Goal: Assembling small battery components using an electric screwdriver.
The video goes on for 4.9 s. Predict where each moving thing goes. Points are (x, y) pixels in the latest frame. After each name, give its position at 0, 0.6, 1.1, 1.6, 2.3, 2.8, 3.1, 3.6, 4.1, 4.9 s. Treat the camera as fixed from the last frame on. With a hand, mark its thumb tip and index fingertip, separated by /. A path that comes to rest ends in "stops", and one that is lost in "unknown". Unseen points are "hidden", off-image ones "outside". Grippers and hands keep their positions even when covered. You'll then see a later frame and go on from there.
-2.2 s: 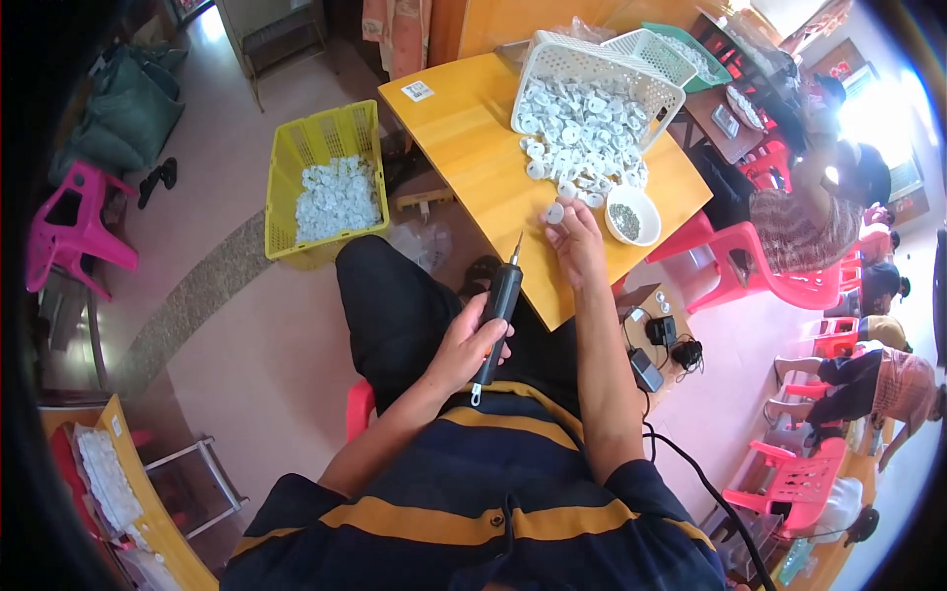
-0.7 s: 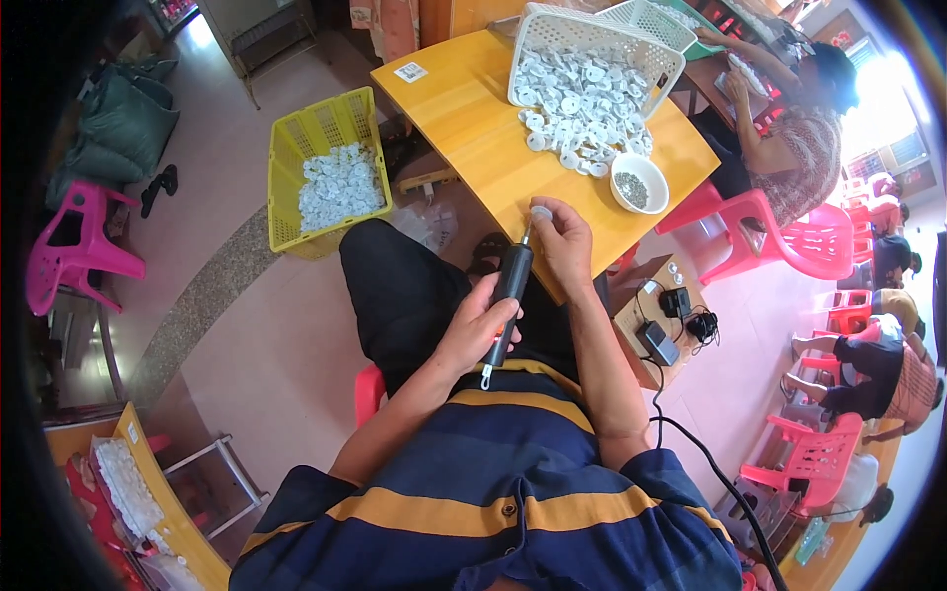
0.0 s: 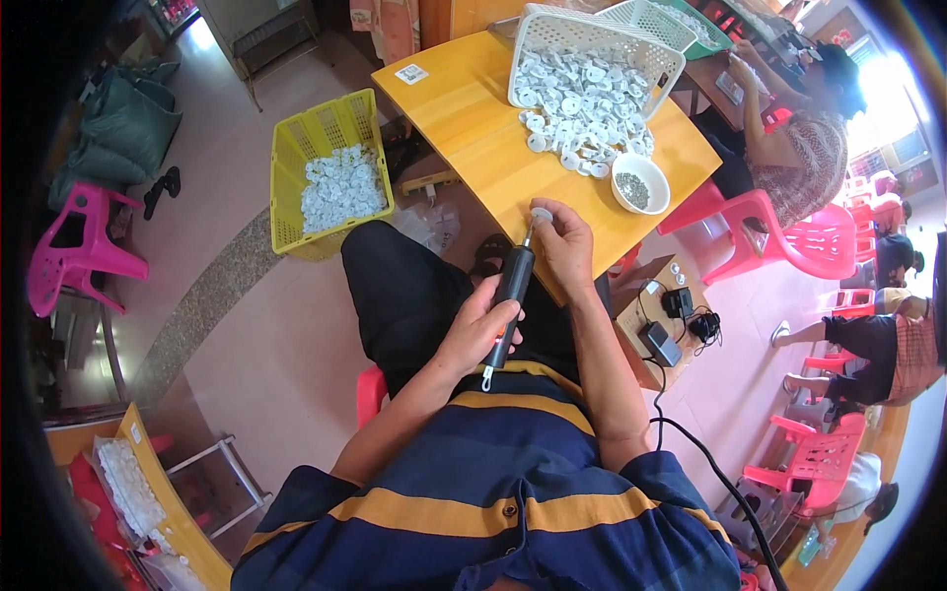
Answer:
black electric screwdriver: (509, 303) (508, 303) (509, 302) (509, 305) (506, 306) (505, 306) (504, 304) (503, 305) (505, 300) (488, 289)
left hand: (516, 304)/(517, 281) (516, 303)/(518, 284) (516, 304)/(518, 283) (510, 306)/(518, 286) (506, 304)/(516, 291) (505, 302)/(515, 291) (504, 301)/(514, 288) (504, 302)/(514, 289) (501, 297)/(519, 285) (490, 288)/(501, 272)

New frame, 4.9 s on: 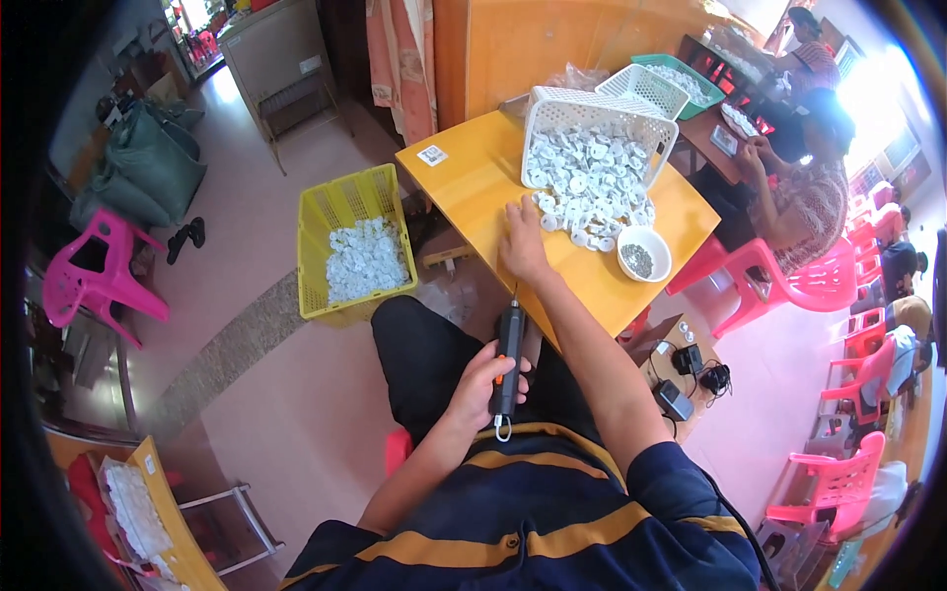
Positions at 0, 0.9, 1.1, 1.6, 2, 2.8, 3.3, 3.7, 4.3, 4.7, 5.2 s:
black electric screwdriver: (507, 359) (507, 361) (508, 362) (510, 363) (511, 363) (527, 371) stops
right hand: (508, 234)/(511, 201) (577, 233)/(575, 219) (622, 246)/(622, 238) (639, 252)/(640, 250) (640, 245)/(644, 248) (558, 274)/(556, 269) (555, 281)/(552, 277) stops

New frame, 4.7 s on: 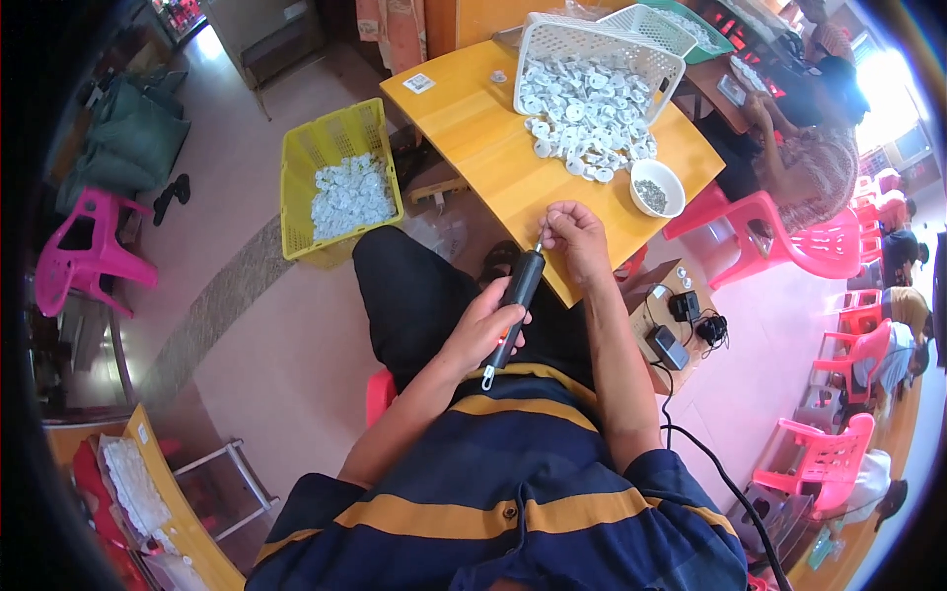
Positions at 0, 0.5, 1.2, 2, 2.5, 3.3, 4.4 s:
round white plastic battery holder: hidden hidden hidden hidden hidden (573, 173) (557, 203)
right hand: (552, 212)/(549, 209) (549, 216)/(546, 213) (543, 222)/(540, 220) (583, 192)/(576, 189) (575, 173)/(579, 164) (575, 178)/(589, 167) (551, 206)/(552, 192)

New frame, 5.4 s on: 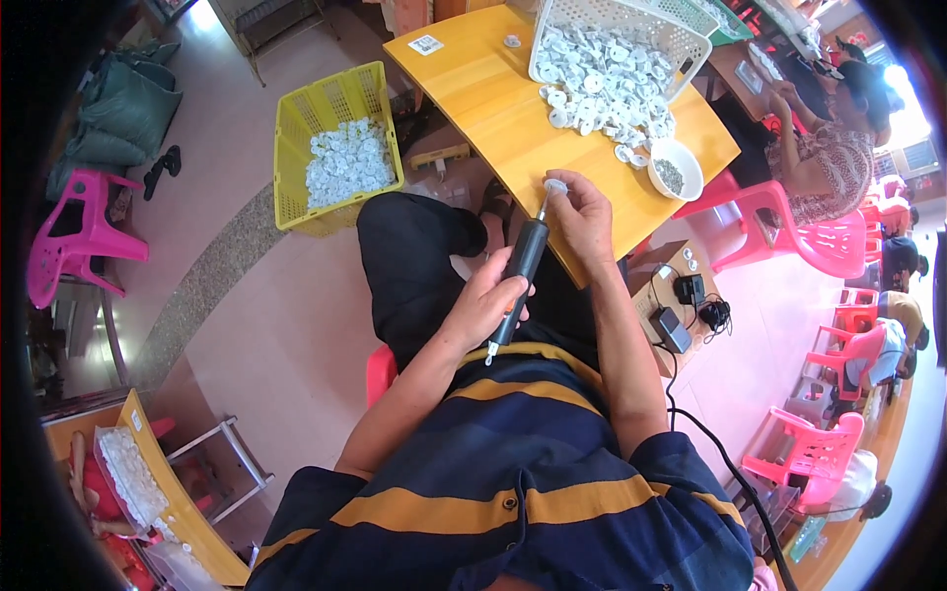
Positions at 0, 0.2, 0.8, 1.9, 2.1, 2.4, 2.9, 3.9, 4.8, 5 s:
black electric screwdriver: (518, 278) (518, 278) (518, 278) (515, 279) (515, 280) (515, 279) (515, 279) (518, 277) (492, 261) (492, 262)
left hand: (522, 281)/(528, 253) (522, 282)/(528, 254) (523, 279)/(528, 256) (519, 280)/(527, 258) (518, 280)/(527, 259) (519, 278)/(528, 259) (517, 279)/(527, 265) (516, 274)/(532, 263) (489, 257)/(504, 243) (488, 260)/(503, 244)
right hand: (553, 188)/(550, 178) (551, 190)/(549, 178) (551, 190)/(549, 178) (550, 194)/(545, 180) (549, 195)/(544, 181) (549, 196)/(543, 181) (548, 195)/(542, 183) (549, 194)/(544, 182) (502, 146)/(511, 111) (503, 134)/(509, 96)

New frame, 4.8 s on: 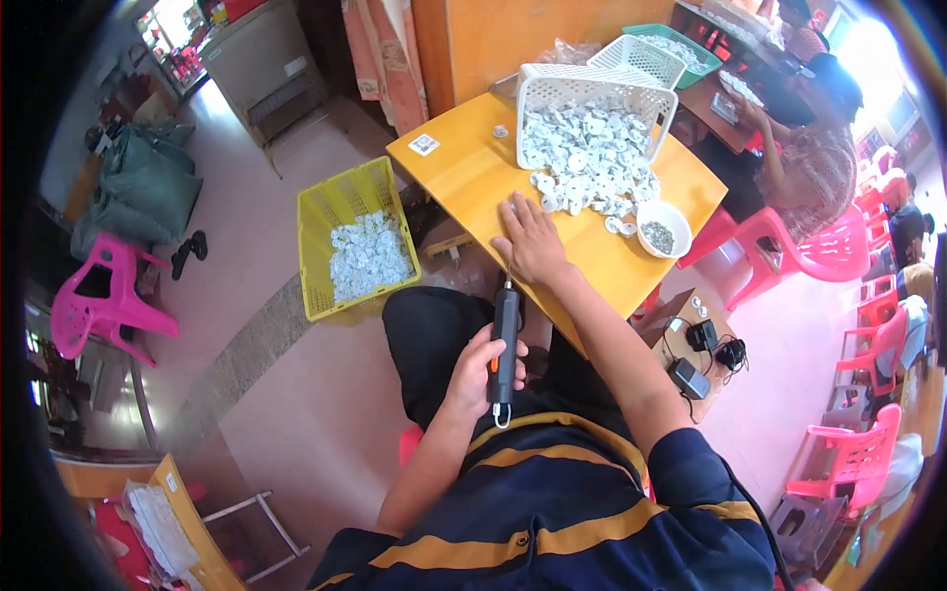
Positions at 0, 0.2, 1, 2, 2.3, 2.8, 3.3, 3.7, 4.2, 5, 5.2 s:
black electric screwdriver: (503, 344) (503, 345) (508, 349) (512, 348) (511, 348) (510, 349) (509, 350) (512, 351) (515, 351) (527, 357) (527, 357)
right hand: (502, 236)/(506, 202) (502, 225)/(502, 188) (643, 232)/(646, 229) (634, 225)/(641, 225) (637, 226)/(646, 225) (635, 227)/(643, 225) (636, 222)/(636, 220) (645, 219)/(651, 219) (611, 216)/(608, 212) (558, 268)/(557, 259) (559, 271)/(559, 263)

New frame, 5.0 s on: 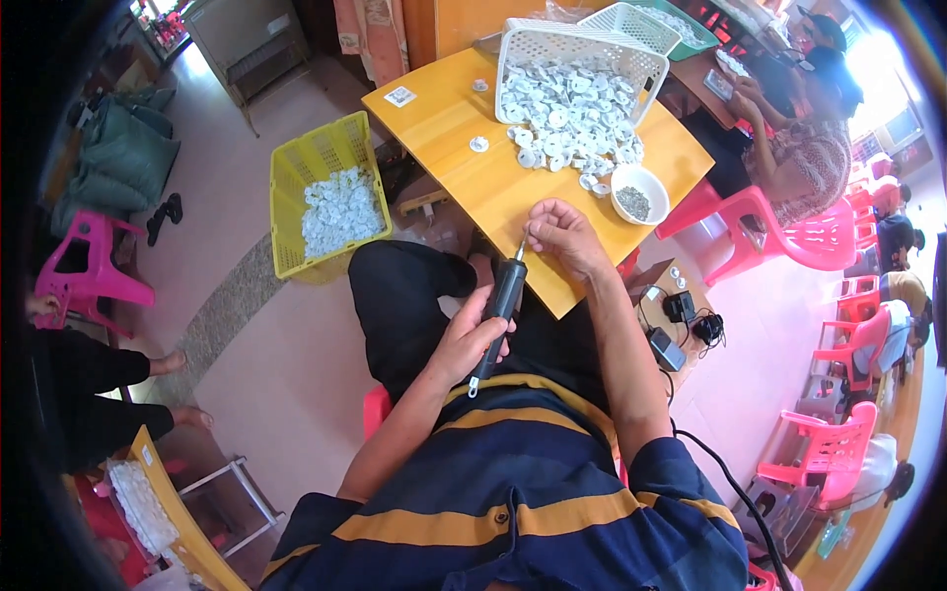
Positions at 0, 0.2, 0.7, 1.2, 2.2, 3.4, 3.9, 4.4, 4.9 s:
round white plastic battery holder: hidden hidden hidden hidden (540, 200) (536, 221) (531, 222) stops
left hand: (504, 323)/(510, 292) (506, 325)/(510, 295) (508, 332)/(511, 299) (489, 310)/(492, 279) (491, 311)/(498, 282) (506, 318)/(504, 285) stops
right hand: (533, 224)/(533, 215) (534, 227)/(535, 219) (541, 243)/(543, 236) (526, 195)/(522, 186) (537, 195)/(539, 191) (530, 218)/(532, 212) (528, 222)/(519, 212) stops

